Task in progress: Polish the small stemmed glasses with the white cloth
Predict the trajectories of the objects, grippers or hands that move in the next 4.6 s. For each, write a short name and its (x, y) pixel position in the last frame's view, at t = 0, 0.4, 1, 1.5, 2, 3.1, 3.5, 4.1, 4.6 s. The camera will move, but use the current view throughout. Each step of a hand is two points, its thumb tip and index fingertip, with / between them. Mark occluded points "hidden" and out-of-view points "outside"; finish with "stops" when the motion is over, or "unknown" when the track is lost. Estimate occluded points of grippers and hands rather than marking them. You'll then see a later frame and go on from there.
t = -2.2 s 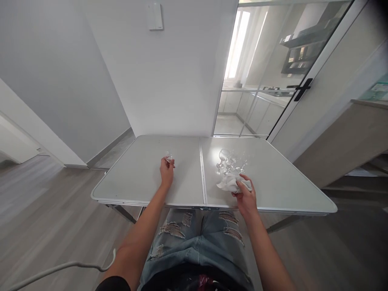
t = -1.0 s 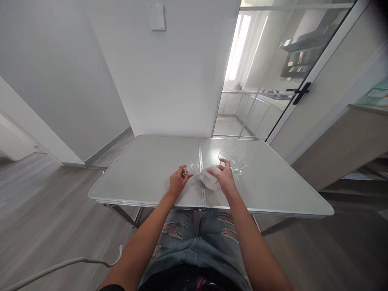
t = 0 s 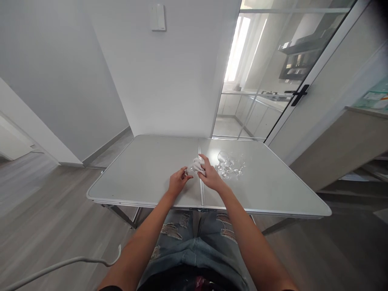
white cloth: (205, 173) (197, 173) (196, 172) (197, 170) (198, 174) (198, 174) (198, 174) (200, 173) (199, 167)

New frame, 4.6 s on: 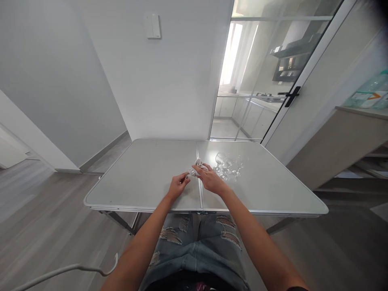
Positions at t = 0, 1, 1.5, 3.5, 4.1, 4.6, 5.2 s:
white cloth: (197, 170) (187, 172) (192, 176) (198, 178) (190, 176) (191, 175) (192, 174)
left hand: (190, 179)/(191, 178) (192, 181)/(188, 184) (186, 175)/(184, 179) (189, 181)/(191, 180) (188, 181)/(187, 185) (188, 179)/(188, 178) (184, 178)/(183, 185)
right hand: (199, 176)/(192, 166) (188, 172)/(186, 172) (195, 168)/(194, 171) (191, 172)/(195, 175) (187, 176)/(188, 176) unknown

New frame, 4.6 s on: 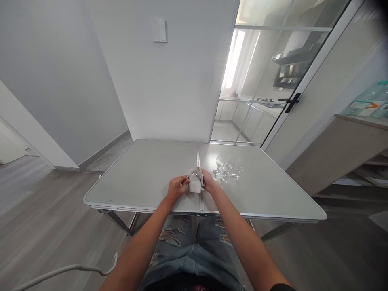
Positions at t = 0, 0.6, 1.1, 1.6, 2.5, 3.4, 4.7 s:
small clear stemmed glass: (192, 176) (188, 171) (186, 173) (182, 173) stops
left hand: (188, 180)/(189, 179) (184, 180)/(183, 186) (186, 177)/(182, 182) (185, 178)/(183, 169) stops

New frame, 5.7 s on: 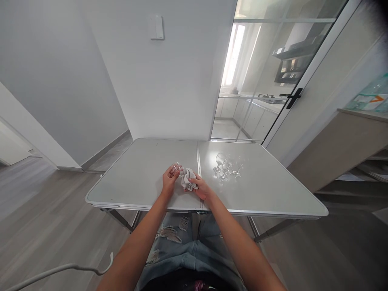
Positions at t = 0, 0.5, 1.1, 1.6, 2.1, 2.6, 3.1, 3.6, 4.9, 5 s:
white cloth: (189, 180) (194, 176) (197, 173) (194, 175) (194, 174) (199, 170) (196, 172) (197, 172) (185, 173) (183, 178)
left hand: (179, 172)/(178, 165) (181, 175)/(173, 164) (187, 179)/(179, 166) (184, 176)/(178, 165) (182, 174)/(176, 165) (181, 173)/(175, 165) (181, 174)/(175, 165) (182, 174)/(176, 165) (183, 175)/(178, 165) (178, 172)/(174, 164)
right hand: (190, 179)/(187, 174) (197, 170)/(193, 168) (197, 172)/(197, 169) (196, 172)/(196, 170) (197, 172)/(195, 170) (202, 169)/(200, 169) (198, 171)/(196, 174) (198, 171)/(196, 174) (188, 180)/(185, 168) (185, 184)/(181, 173)

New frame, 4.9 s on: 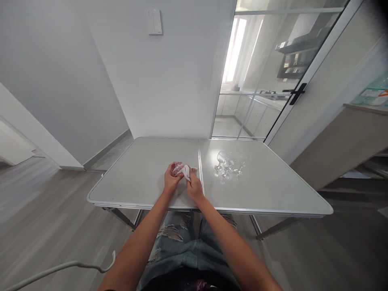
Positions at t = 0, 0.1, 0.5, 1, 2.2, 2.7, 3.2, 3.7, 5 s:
white cloth: (186, 172) (184, 177) (192, 184) (190, 179) (238, 183) (237, 182) (240, 186) (201, 189) (225, 185)
small clear stemmed glass: (178, 169) (175, 167) (180, 170) (186, 173) (238, 170) (238, 168) (240, 169) stops
left hand: (184, 174)/(178, 164) (179, 170)/(174, 163) (181, 172)/(176, 163) (188, 179)/(185, 165) (193, 177)/(190, 183) (193, 179)/(190, 184) (193, 179)/(189, 184) (195, 192)/(191, 194) (200, 182)/(199, 183)
right hand: (188, 179)/(186, 166) (186, 182)/(181, 172) (189, 180)/(187, 183) (189, 178)/(190, 179) (236, 173)/(237, 173) (236, 173)/(236, 174) (241, 174)/(242, 183) (196, 188)/(200, 191) (223, 179)/(224, 185)

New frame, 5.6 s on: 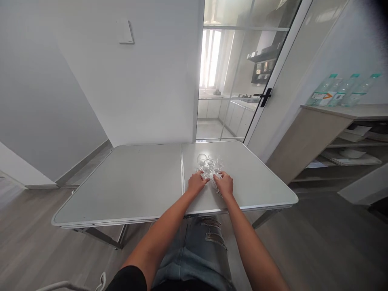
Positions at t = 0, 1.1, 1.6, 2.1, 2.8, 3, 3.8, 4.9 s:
white cloth: (218, 183) (169, 183) (158, 181) (158, 181) (218, 181) (218, 180) (220, 176) (148, 200)
small clear stemmed glass: (221, 165) (221, 165) (221, 165) (221, 165) (220, 167) (219, 166) (223, 165) (142, 186)
small clear stemmed glass: (202, 169) (145, 178) stops
small clear stemmed glass: (215, 170) (166, 174) (154, 170) stops
small clear stemmed glass: (202, 159) (202, 159) (202, 159) (202, 159) (202, 159) (202, 159) (188, 169) (132, 184)
left hand: (209, 180)/(204, 174) (151, 179)/(151, 180) (148, 181)/(148, 181) (147, 181)/(147, 182) (165, 180)/(161, 178) (193, 176)/(189, 174) (190, 173)/(191, 172) (135, 188)/(136, 189)
right hand: (215, 175)/(218, 173) (165, 175)/(164, 176) (154, 174)/(154, 174) (155, 178)/(156, 173) (218, 171)/(220, 170) (217, 169)/(223, 168) (223, 165)/(225, 165) (145, 190)/(147, 190)

